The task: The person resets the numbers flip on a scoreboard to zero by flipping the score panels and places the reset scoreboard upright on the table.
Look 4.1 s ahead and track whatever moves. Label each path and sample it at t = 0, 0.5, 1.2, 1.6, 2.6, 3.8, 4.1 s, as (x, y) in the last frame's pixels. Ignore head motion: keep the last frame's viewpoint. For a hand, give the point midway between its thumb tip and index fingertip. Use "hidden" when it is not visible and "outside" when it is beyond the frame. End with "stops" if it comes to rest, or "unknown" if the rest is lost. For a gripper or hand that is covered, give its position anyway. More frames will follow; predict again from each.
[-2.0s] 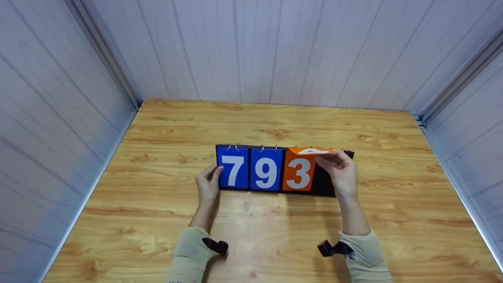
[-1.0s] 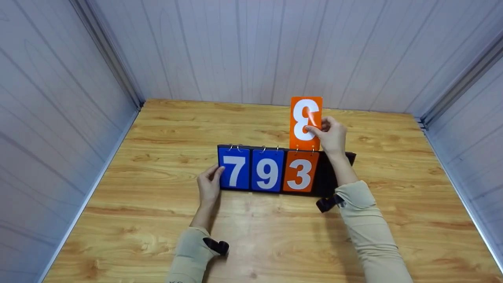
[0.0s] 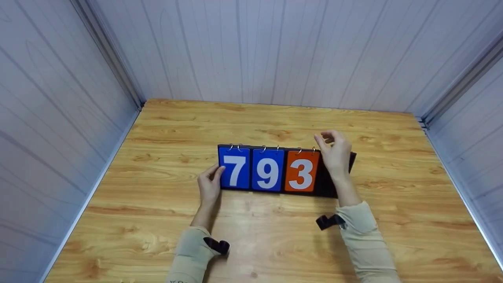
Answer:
orange number 3 card: (301, 171) (301, 171) (299, 172) (299, 173) (308, 179) (313, 128) (308, 122)
right hand: (315, 133) (321, 157) (305, 173) (304, 178) (318, 179) (316, 133) (312, 124)

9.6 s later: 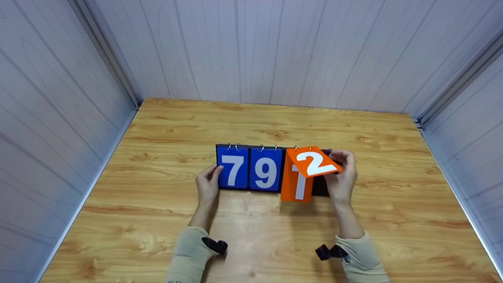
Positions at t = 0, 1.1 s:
orange number 2 card: (314, 161) (304, 122)
right hand: (325, 158) (306, 121)

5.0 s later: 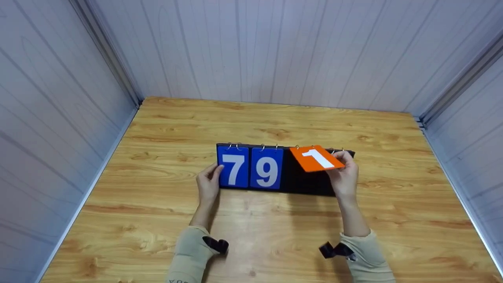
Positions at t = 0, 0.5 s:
orange number 1 card: (316, 158) (316, 134)
right hand: (323, 159) (318, 135)

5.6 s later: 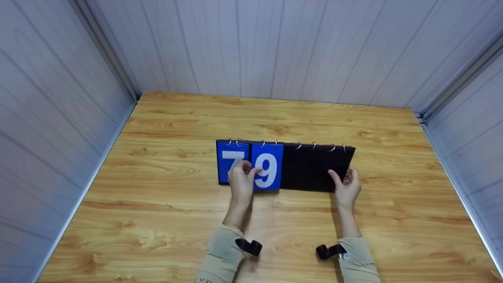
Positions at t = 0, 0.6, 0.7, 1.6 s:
blue number 9 card: (266, 167) (264, 171) (264, 171) (270, 149)
left hand: (254, 165) (252, 165) (252, 165) (255, 148)

